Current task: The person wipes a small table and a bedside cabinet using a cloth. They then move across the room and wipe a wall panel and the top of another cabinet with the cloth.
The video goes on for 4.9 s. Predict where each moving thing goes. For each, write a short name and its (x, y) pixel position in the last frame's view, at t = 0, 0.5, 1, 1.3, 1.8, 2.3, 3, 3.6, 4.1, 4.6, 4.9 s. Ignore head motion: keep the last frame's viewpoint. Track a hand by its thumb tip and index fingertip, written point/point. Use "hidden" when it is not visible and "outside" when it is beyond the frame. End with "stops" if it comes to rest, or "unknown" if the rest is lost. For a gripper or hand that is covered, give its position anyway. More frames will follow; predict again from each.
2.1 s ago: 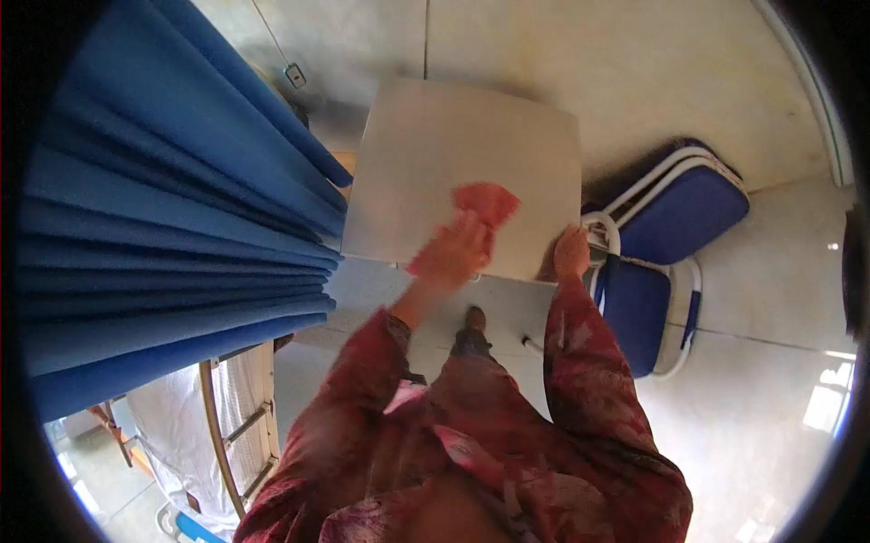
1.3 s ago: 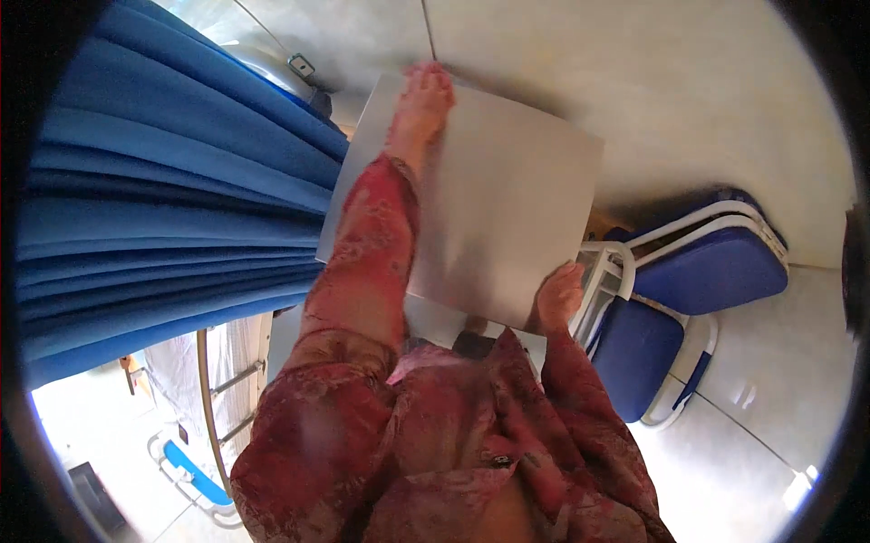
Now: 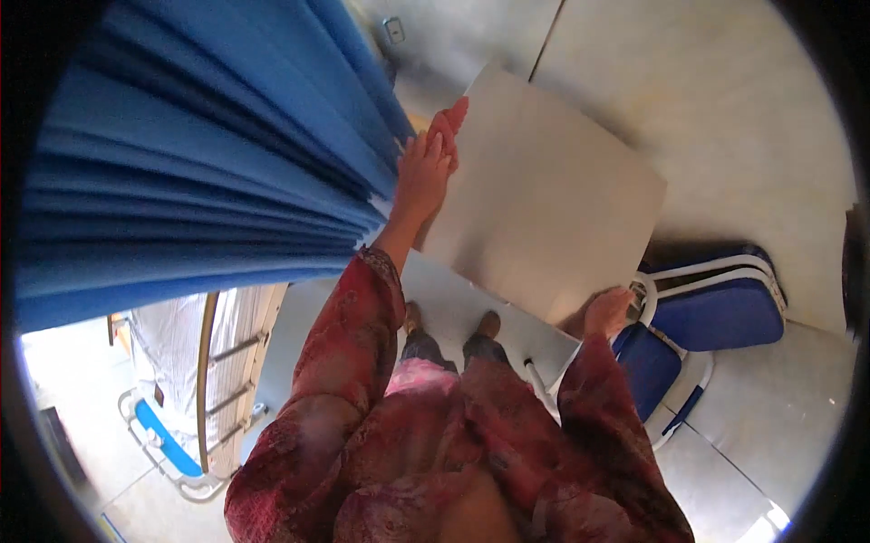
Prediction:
red cleaning cloth: (443, 129) (518, 91) (649, 206) (627, 239) (472, 152) (357, 252) (236, 279) (220, 292) (229, 281) (230, 304) (228, 308)
left hand: (447, 158)/(439, 136) (546, 103)/(544, 85) (658, 237)/(663, 228) (627, 265)/(632, 251) (488, 184)/(483, 176) (367, 272)/(369, 265) (250, 250)/(243, 246) (236, 284)/(227, 273) (234, 264)/(235, 260) (241, 267)/(238, 259) (238, 275)/(230, 270)
right hand: (622, 286)/(622, 292) (613, 292)/(612, 298) (614, 290)/(613, 298) (613, 289)/(610, 297) (622, 289)/(622, 298) (625, 285)/(625, 287) (609, 309)/(619, 302) (591, 308)/(615, 302) (573, 296)/(583, 287) (198, 313)/(187, 312) (269, 183)/(270, 170)

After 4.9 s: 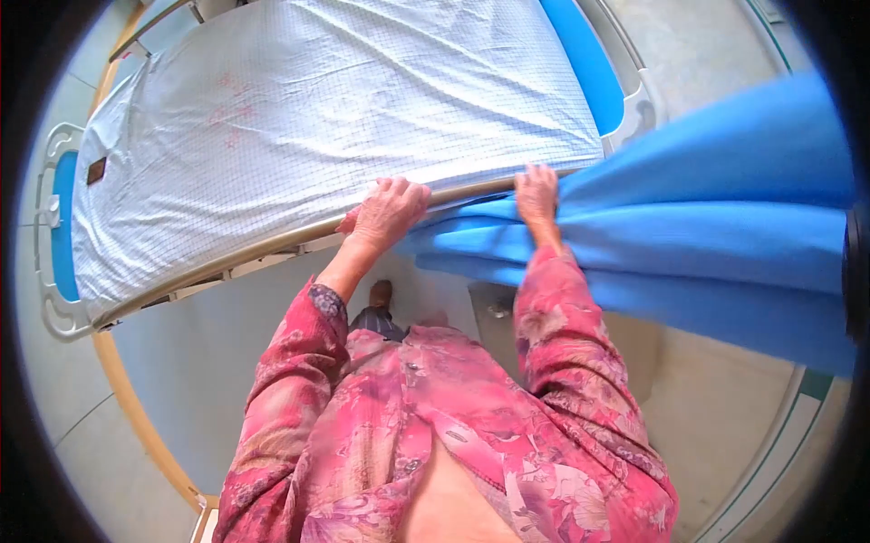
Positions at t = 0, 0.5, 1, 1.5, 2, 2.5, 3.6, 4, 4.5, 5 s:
red cleaning cloth: (356, 217) (392, 211) (518, 176) (561, 175) (530, 178) (384, 205) (229, 248) (230, 247) (342, 226) (317, 223)
left hand: (411, 206)/(411, 193) (447, 223)/(455, 187) (553, 188)/(559, 167) (589, 183)/(586, 177) (565, 182)/(563, 174) (406, 222)/(422, 195) (233, 238)/(235, 244) (228, 241)/(236, 248) (376, 203)/(373, 203) (345, 215)/(346, 216)
right hand: (512, 173)/(519, 163) (615, 178)/(604, 184) (607, 175)/(600, 181) (596, 181)/(589, 183) (588, 176)/(590, 181) (610, 171)/(613, 175) (498, 148)/(499, 155) (497, 148)/(501, 157) (498, 146)/(501, 154) (501, 143)/(504, 150)

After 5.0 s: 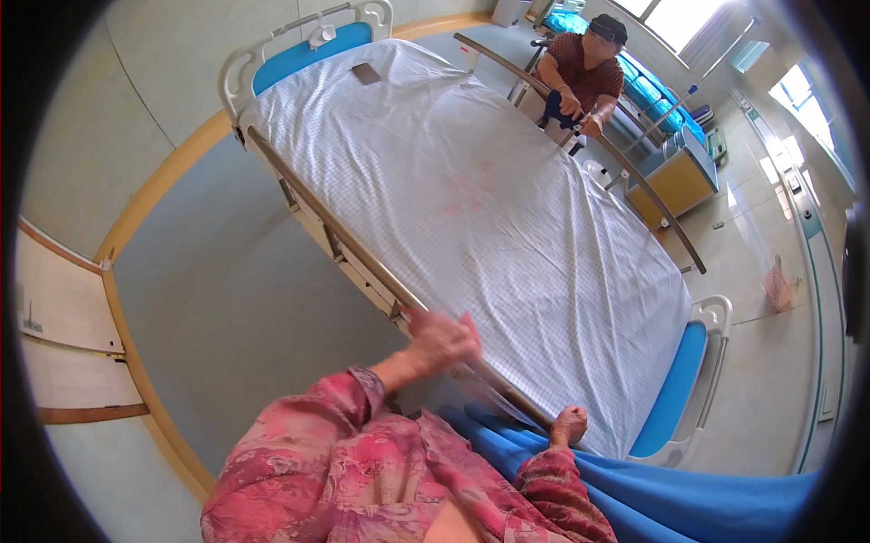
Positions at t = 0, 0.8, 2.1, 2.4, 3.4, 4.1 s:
red cleaning cloth: (449, 333) (352, 229) (293, 168) (307, 186) (483, 359) (391, 268)
left hand: (466, 349)/(468, 351) (370, 242)/(368, 234) (303, 174)/(303, 163) (314, 185)/(312, 186) (515, 387)/(524, 380) (390, 279)/(396, 271)

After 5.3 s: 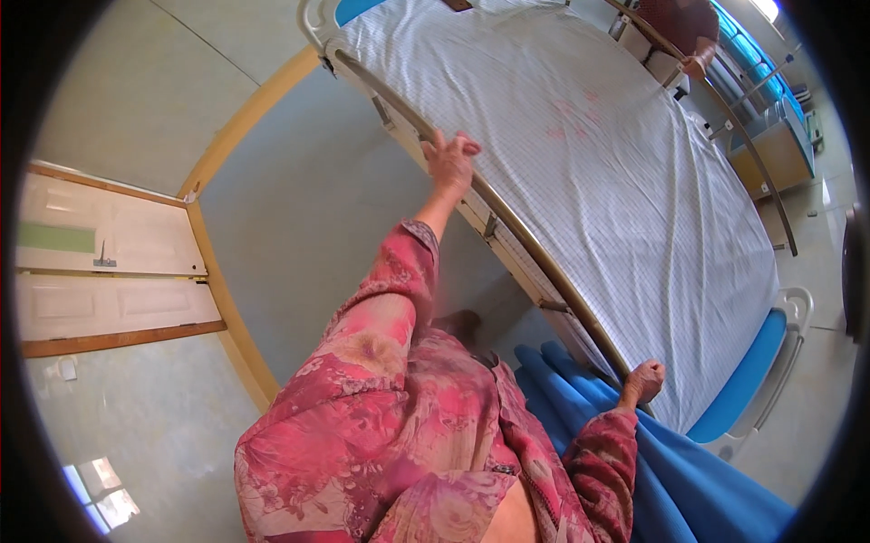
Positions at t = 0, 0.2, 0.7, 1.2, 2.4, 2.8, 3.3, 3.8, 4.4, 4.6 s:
red cleaning cloth: (459, 147) (447, 135) (435, 125) (426, 114) (421, 119) (415, 115) (366, 71) (351, 55) (429, 128) (397, 96)
left hand: (471, 149)/(474, 149) (455, 141)/(461, 135) (440, 126)/(440, 123) (429, 111)/(423, 113) (462, 131)/(460, 133) (457, 141)/(454, 138) (393, 77)/(391, 78) (368, 46)/(367, 54) (450, 140)/(450, 140) (413, 100)/(414, 103)
right hand: (656, 362)/(651, 368) (655, 365)/(649, 372) (652, 370)/(647, 375) (651, 374)/(646, 379) (521, 180)/(518, 197) (528, 186)/(525, 201) (533, 187)/(531, 201) (537, 194)/(538, 210) (543, 196)/(544, 211) (543, 199)/(544, 213)

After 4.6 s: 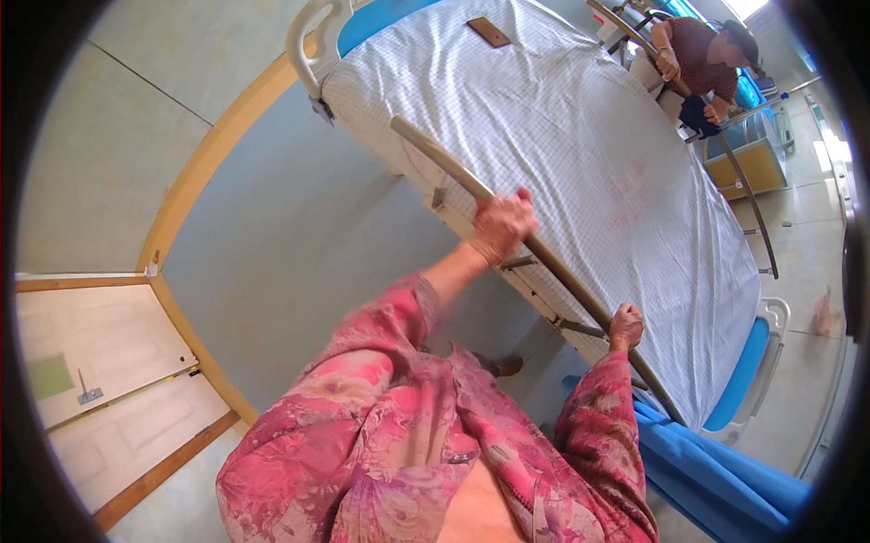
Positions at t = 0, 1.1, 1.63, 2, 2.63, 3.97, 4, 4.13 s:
red cleaning cloth: (503, 210) (508, 197) (413, 129) (519, 236) (483, 195) (424, 145) stops
left hand: (529, 222)/(530, 226) (502, 222)/(518, 208) (437, 140)/(433, 135) (554, 256)/(556, 253) (489, 201)/(496, 188) (444, 133)/(436, 140) stops

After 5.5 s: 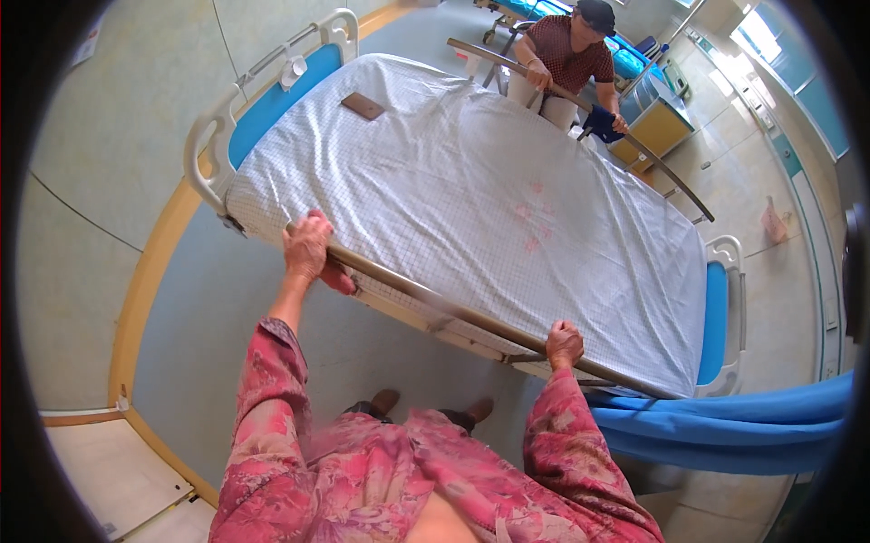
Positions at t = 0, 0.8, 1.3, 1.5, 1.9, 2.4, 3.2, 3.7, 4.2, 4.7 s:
red cleaning cloth: (326, 263) (310, 250) (490, 319) (476, 305) (344, 262) (335, 258) (378, 273) (427, 302) (456, 313) (400, 283)
left hand: (327, 235)/(327, 230) (347, 231)/(346, 225) (507, 333)/(516, 326) (487, 327)/(492, 322) (344, 243)/(345, 242) (330, 228)/(327, 225) (378, 247)/(372, 254) (469, 297)/(461, 301) (500, 317)/(495, 316) (401, 272)/(401, 268)

